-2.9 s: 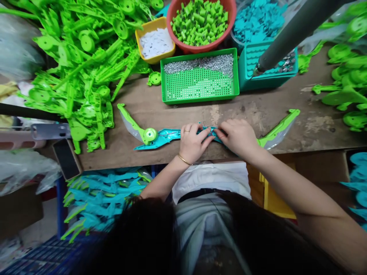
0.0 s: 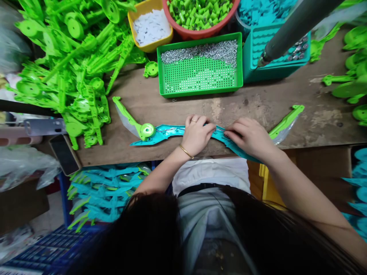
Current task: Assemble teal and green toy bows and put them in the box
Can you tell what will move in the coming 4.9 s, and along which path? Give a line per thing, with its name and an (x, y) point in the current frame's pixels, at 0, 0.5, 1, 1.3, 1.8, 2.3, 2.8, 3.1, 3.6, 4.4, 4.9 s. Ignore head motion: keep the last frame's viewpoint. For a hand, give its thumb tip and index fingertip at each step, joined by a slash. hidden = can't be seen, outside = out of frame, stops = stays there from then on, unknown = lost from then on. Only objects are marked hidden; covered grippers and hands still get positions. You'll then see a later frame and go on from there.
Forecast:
left hand: (215, 129)/(215, 130) (215, 129)/(215, 129) (213, 129)/(216, 130) (211, 130)/(217, 129) (212, 130)/(217, 128) (211, 130)/(219, 129) (216, 133)/(222, 133) stops
right hand: (226, 132)/(225, 131) (219, 132)/(220, 133) (222, 132)/(218, 128) (233, 136)/(231, 132) (239, 135)/(237, 132) (244, 130)/(241, 128) (238, 135)/(240, 119) (237, 138)/(234, 137) (238, 141)/(240, 142) (240, 137)/(244, 123) (235, 142)/(232, 139)

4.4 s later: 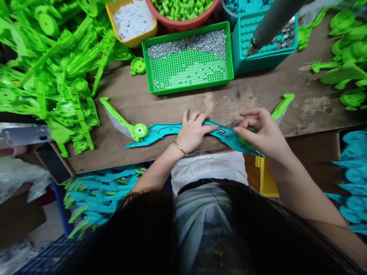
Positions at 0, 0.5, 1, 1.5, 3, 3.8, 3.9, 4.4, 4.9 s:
left hand: (208, 128)/(218, 127) (208, 127)/(217, 127) (216, 135)/(217, 127) (215, 135)/(220, 129) (220, 136)/(221, 127) stops
right hand: (234, 130)/(237, 116) (229, 136)/(227, 133) (226, 135)/(227, 134) (231, 133)/(230, 128) (232, 132)/(222, 129) (234, 140)/(224, 137) (236, 141)/(226, 137) (233, 137)/(230, 135) (233, 134)/(231, 134)

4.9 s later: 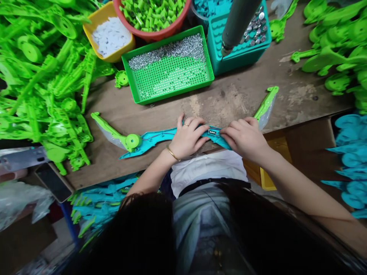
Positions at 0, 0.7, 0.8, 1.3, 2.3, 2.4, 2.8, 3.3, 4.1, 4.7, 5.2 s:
left hand: (210, 138)/(209, 128) (211, 140)/(212, 129) (213, 142)/(217, 133) (216, 144)/(218, 136) (215, 141)/(219, 133) (211, 136)/(214, 131) (207, 129)/(209, 130) (206, 129)/(209, 130) (215, 141)/(219, 135) (195, 131)/(194, 128) (195, 129)/(198, 128)
right hand: (222, 134)/(222, 133) (222, 134)/(225, 136) (222, 134)/(225, 136) (226, 135)/(224, 132) (223, 137)/(224, 139) (224, 137)/(224, 139) (226, 137)/(225, 140) (225, 138)/(224, 142) (225, 137)/(224, 136) stops

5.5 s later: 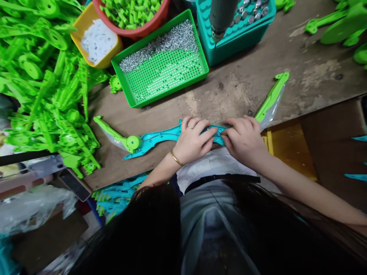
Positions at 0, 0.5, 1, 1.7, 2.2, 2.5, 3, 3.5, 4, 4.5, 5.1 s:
left hand: (213, 138)/(216, 131) (219, 143)/(219, 132) (220, 144)/(219, 132) (222, 145)/(224, 136) (223, 145)/(225, 135) (223, 147)/(228, 138) (223, 146)/(225, 139) (224, 147)/(225, 135) (223, 148)/(225, 138) (222, 146)/(223, 139) (209, 148)/(211, 137)
right hand: (223, 136)/(225, 134) (223, 135)/(224, 134) (223, 135)/(223, 133) (234, 146)/(230, 141) (233, 150)/(232, 143) (229, 147)/(230, 142) (239, 146)/(239, 142) (226, 139)/(226, 138) (233, 140)/(229, 132) (227, 140)/(224, 137) (223, 147)/(226, 134)

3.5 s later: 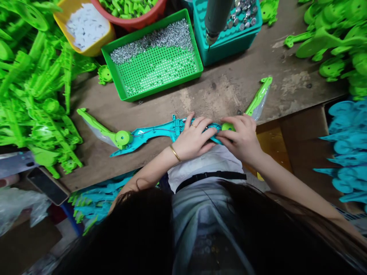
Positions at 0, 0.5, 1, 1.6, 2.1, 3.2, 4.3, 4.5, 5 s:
teal and green toy bow: (176, 128) (176, 129) (177, 127) (177, 128) (178, 128) (172, 118) (177, 119) stops
left hand: (215, 144)/(216, 133) (214, 144)/(216, 136) (213, 143)/(214, 136) (202, 144)/(203, 134) (215, 150)/(216, 136) (186, 126)/(183, 115) (191, 123)/(190, 112) stops
right hand: (217, 136)/(217, 135) (224, 137)/(220, 129) (218, 136)/(215, 135) (215, 144)/(217, 132) (221, 142)/(222, 130) (221, 113)/(215, 108) (197, 113)/(196, 111) stops

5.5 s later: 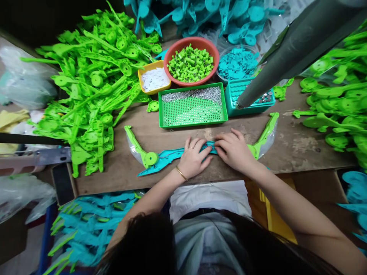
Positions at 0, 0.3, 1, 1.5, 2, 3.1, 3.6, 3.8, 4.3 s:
left hand: (211, 157)/(212, 148) (211, 157)/(212, 148) (211, 156)/(212, 148) (213, 157)/(213, 150) (234, 167)/(233, 160) (232, 169)/(232, 159) (231, 168)/(232, 158) stops
right hand: (217, 146)/(215, 146) (216, 147)/(214, 147) (216, 145)/(215, 146) (240, 157)/(238, 154) (237, 156)/(238, 155) (240, 159)/(236, 155) (238, 155)/(236, 150) (239, 155)/(236, 153) (235, 153)/(234, 152)

